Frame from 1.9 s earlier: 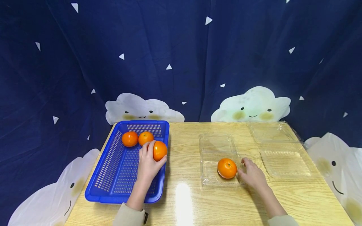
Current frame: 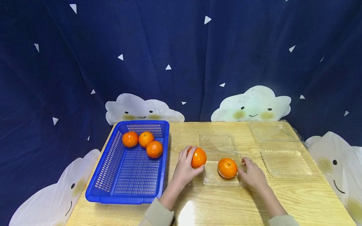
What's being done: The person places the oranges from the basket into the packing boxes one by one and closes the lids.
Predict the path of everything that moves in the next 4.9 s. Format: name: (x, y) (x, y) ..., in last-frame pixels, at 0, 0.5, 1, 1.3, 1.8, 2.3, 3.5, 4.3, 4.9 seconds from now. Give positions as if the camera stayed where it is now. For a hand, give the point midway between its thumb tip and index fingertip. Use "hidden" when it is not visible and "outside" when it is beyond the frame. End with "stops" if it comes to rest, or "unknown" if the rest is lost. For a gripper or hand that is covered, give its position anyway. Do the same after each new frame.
orange: (197, 158) (207, 165) (211, 168) (213, 170) stops
left hand: (202, 157) (212, 164) (216, 168) (218, 170) (220, 171) (220, 170) (221, 171) (221, 171) (219, 162)

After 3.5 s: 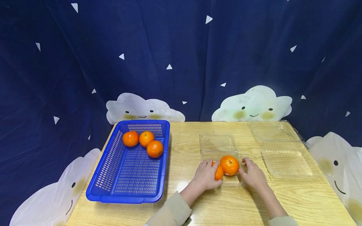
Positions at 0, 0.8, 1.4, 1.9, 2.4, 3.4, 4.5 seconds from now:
left hand: (221, 171) (222, 171) (220, 162) (211, 151) (206, 147) (203, 144) (203, 142)

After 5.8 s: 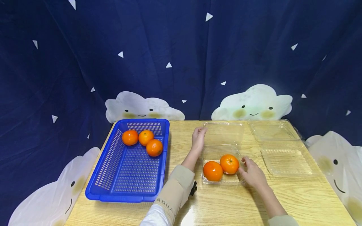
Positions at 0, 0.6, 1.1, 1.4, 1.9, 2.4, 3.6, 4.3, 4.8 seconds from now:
clear plastic clamshell box: (221, 158) (222, 159) (222, 160) (223, 161) (223, 162) (223, 164) stops
left hand: (207, 128) (210, 129) (212, 133) (212, 135) (213, 139) (213, 143) (213, 148) (214, 153) (214, 159)
right hand: (241, 164) (241, 164) (241, 165) (241, 165) (241, 164) (242, 164) (254, 150) (246, 152) (247, 157)

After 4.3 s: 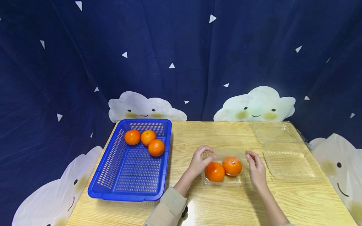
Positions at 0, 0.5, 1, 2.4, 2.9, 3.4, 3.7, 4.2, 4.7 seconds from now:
left hand: (215, 154) (215, 160) (217, 167) (212, 172) (208, 169) (207, 177) (210, 183) stops
right hand: (248, 154) (249, 158) (248, 164) (250, 171) (249, 173) (249, 178) (247, 182) stops

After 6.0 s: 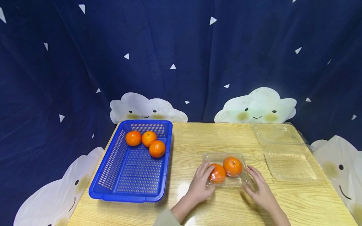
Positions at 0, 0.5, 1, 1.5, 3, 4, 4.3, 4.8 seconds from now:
orange: (217, 173) (217, 174) (217, 173) (215, 170) (208, 150) (205, 141) (205, 138) (204, 136)
clear plastic clamshell box: (226, 170) (225, 170) (225, 170) (223, 167) (215, 147) (212, 137) (211, 136) (210, 134)
orange: (232, 166) (233, 167) (232, 166) (230, 163) (222, 144) (219, 136) (218, 134) (217, 132)
left hand: (215, 176) (218, 176) (218, 176) (217, 172) (209, 150) (206, 141) (206, 139) (205, 136)
right hand: (244, 177) (239, 177) (238, 177) (236, 173) (226, 151) (222, 142) (221, 140) (220, 137)

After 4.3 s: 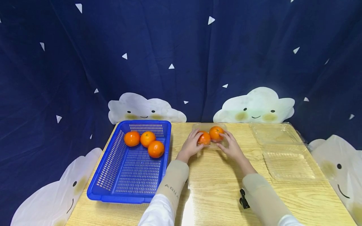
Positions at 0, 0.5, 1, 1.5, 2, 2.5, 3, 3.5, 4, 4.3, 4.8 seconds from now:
left hand: (205, 139) (204, 136) (204, 136) (203, 136) (206, 140) (223, 147) (244, 155) (261, 165) (269, 167) (273, 166) (276, 167)
right hand: (220, 140) (219, 137) (219, 136) (219, 136) (229, 140) (248, 142) (271, 147) (295, 154) (316, 164) (322, 167) (320, 170)

